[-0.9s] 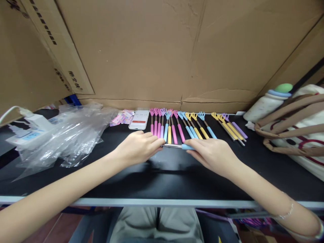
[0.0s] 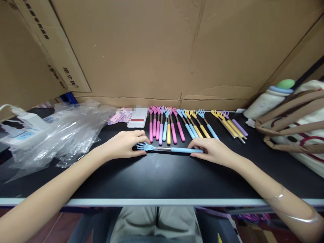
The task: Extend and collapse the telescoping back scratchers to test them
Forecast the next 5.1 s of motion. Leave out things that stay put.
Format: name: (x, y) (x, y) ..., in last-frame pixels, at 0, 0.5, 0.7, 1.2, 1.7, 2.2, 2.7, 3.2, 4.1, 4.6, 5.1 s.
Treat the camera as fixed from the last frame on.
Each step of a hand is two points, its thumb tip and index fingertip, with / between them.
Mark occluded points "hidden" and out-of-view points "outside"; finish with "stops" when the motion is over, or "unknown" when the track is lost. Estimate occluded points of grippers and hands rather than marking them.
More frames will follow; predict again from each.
right hand: (193, 154)/(191, 150) (195, 153)/(194, 151) (196, 154)/(197, 152) (198, 155)/(198, 152) (199, 154)/(197, 152) (199, 156)/(198, 152) (198, 156)/(198, 152) (198, 156)/(198, 152) stops

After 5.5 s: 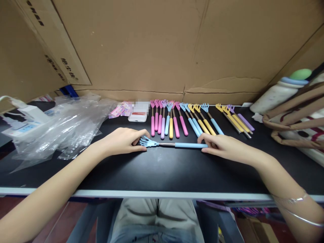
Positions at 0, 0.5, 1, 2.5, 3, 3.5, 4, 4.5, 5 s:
blue telescoping back scratcher: (175, 144) (175, 144) (174, 145) (174, 145) (174, 145) (174, 145) (176, 148) (192, 122) (231, 116)
left hand: (147, 148)/(148, 139) (146, 147)/(148, 139) (146, 147)/(148, 139) (146, 147)/(148, 139) (147, 147)/(149, 139) (146, 147)/(148, 139) (149, 151)/(150, 140) (145, 142)/(146, 135) (145, 142)/(147, 139)
right hand: (202, 150)/(200, 146) (202, 150)/(201, 146) (201, 149)/(200, 146) (202, 149)/(201, 146) (202, 149)/(201, 146) (202, 148)/(201, 146) (186, 153)/(186, 148) (201, 127)/(199, 125) (226, 112)/(228, 111)

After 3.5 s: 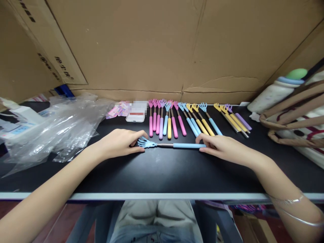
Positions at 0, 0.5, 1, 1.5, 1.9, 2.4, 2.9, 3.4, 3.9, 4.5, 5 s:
blue telescoping back scratcher: (173, 145) (174, 149) (192, 121) (230, 115) (222, 115) (222, 119) stops
yellow claw back scratcher with metal rod: (225, 116) (225, 116) (225, 116) (225, 116) (225, 116) (225, 116) (225, 116) (225, 116) (231, 115) (232, 103) (172, 141)
yellow handle sleeve: (233, 124) (233, 124) (233, 124) (233, 124) (233, 124) (233, 124) (233, 124) (233, 124) (232, 117) (230, 109) (209, 127)
left hand: (144, 148)/(146, 140) (147, 152)/(148, 141) (143, 143)/(144, 136) (143, 142)/(145, 139) (143, 142)/(147, 138) (143, 142)/(147, 138) (142, 141)/(144, 137) (142, 140)/(144, 137) (142, 140)/(144, 138) (144, 140)/(148, 139) (165, 144)/(166, 146)
right hand: (200, 149)/(199, 146) (184, 153)/(184, 149) (199, 127)/(197, 125) (224, 111)/(226, 111) (220, 116)/(223, 115) (216, 117)/(218, 116) (230, 114)/(230, 112) (223, 119)/(227, 116) (223, 120)/(223, 116) (219, 111)/(216, 104) (180, 146)/(174, 143)

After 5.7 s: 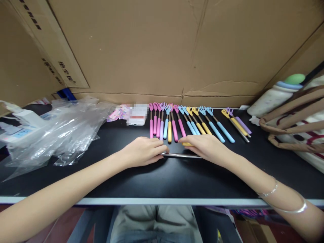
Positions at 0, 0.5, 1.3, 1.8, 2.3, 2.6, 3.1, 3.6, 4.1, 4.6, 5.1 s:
yellow claw back scratcher with metal rod: (170, 155) (164, 155) (159, 149) (149, 137) (150, 138) (149, 139) (149, 137) (150, 138) stops
yellow handle sleeve: (192, 144) (195, 143) (197, 141) (197, 138) (191, 131) (192, 136) (192, 138) stops
left hand: (163, 155)/(164, 152) (160, 156)/(163, 152) (164, 151)/(163, 150) (157, 138)/(161, 134) (158, 140)/(161, 136) (158, 141)/(161, 137) (157, 139)/(160, 135) (157, 140)/(161, 135) (158, 140)/(162, 136) (158, 140)/(161, 136) (157, 140)/(158, 138)
right hand: (185, 146)/(179, 142) (188, 145)/(183, 141) (191, 143)/(187, 138) (191, 140)/(186, 135) (189, 133)/(179, 128) (190, 138)/(181, 133) (188, 139)/(182, 135) (184, 141)/(182, 137) (185, 143)/(186, 141) (185, 142)/(186, 139) (184, 142)/(184, 139)

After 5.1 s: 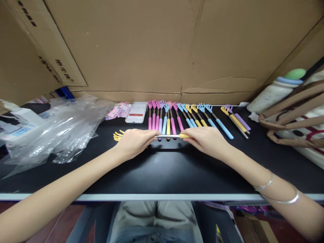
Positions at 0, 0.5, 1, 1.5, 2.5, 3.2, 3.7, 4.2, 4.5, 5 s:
yellow claw back scratcher with metal rod: (149, 136) (149, 136) (149, 135) (148, 134) (149, 137) (149, 137) (149, 135) (146, 132) stops
right hand: (183, 138)/(183, 136) (183, 138)/(183, 133) (183, 137)/(184, 134) (182, 139)/(183, 144) (182, 140)/(187, 137) (184, 140)/(184, 135) (188, 137)/(186, 132) (191, 136)/(193, 136) (188, 136)/(190, 136) (186, 136)/(185, 137)

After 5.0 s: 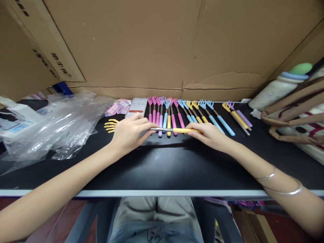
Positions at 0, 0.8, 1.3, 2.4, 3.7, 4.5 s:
yellow handle sleeve: (188, 131) (185, 134) (187, 132) (181, 130) (178, 135) (176, 136)
left hand: (155, 129)/(157, 126) (156, 131)/(158, 128) (156, 132)/(158, 128) (154, 129)/(155, 124) (157, 132)/(158, 129) (160, 135)/(159, 132)
right hand: (187, 133)/(186, 134) (186, 134)/(186, 140) (188, 133)/(188, 132) (188, 132)/(187, 133) (185, 133)/(187, 142) (184, 134)/(185, 144)

